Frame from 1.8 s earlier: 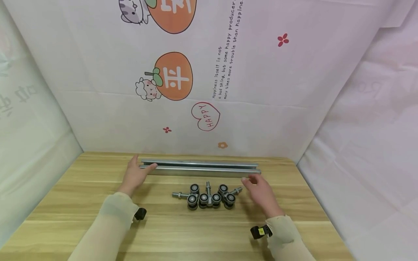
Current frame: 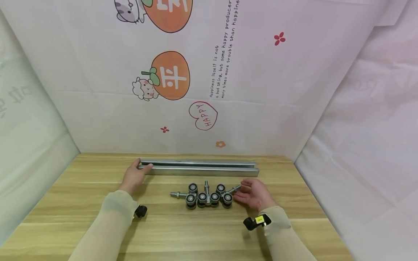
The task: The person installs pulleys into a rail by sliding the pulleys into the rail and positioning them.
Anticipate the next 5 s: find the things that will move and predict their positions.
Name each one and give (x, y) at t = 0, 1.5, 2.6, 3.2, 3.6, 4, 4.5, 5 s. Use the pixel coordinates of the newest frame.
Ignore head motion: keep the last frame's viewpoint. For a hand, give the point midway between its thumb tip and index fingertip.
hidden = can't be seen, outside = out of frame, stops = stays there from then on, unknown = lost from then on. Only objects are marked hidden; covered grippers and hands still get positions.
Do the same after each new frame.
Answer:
four-wheel metal pulley with bolt: (226, 195) (228, 194) (233, 193) (235, 193) (237, 193) stops

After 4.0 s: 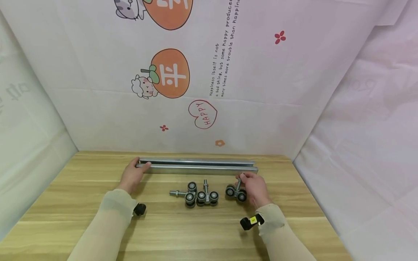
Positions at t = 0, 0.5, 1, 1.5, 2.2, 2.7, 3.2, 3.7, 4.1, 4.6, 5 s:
four-wheel metal pulley with bolt: (236, 191) (237, 189) (236, 188) (236, 189) (244, 187) (253, 185) (261, 183) (265, 181) (267, 177) (268, 174) (268, 173)
right hand: (244, 174) (243, 174) (243, 179) (243, 178) (252, 175) (261, 173) (270, 171) (276, 169) (277, 167) (278, 163) (278, 162)

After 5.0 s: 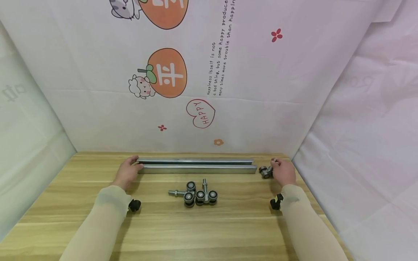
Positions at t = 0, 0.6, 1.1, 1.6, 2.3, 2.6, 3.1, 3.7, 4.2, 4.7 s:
four-wheel metal pulley with bolt: (266, 171) (266, 169) (264, 168) (260, 167) (259, 166) (258, 166) (253, 159) (244, 159) (227, 158) (217, 158)
right hand: (277, 160) (277, 159) (275, 158) (270, 157) (267, 156) (266, 156) (257, 156) (247, 156) (229, 157) (220, 158)

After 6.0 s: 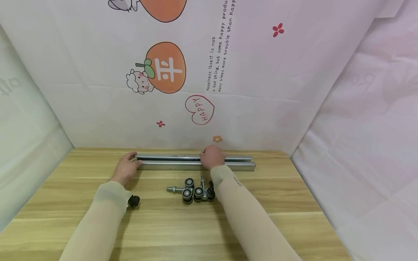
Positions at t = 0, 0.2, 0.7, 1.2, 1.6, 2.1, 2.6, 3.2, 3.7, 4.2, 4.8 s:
four-wheel metal pulley with bolt: hidden hidden hidden hidden hidden hidden hidden hidden (150, 154) (140, 156) (141, 155)
right hand: (206, 155) (204, 156) (196, 155) (188, 154) (180, 155) (173, 155) (165, 155) (159, 153) (152, 153) stops

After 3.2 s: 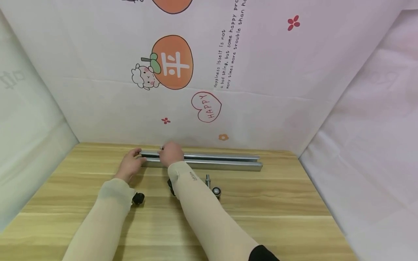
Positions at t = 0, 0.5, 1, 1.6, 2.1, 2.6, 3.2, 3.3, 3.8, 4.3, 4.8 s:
four-wheel metal pulley with bolt: hidden (155, 152) (145, 153) stops
right hand: (163, 151) (156, 151) (152, 151) (154, 151) (169, 147) (202, 143) (220, 142) (219, 143) (221, 149) (220, 163) (216, 170)

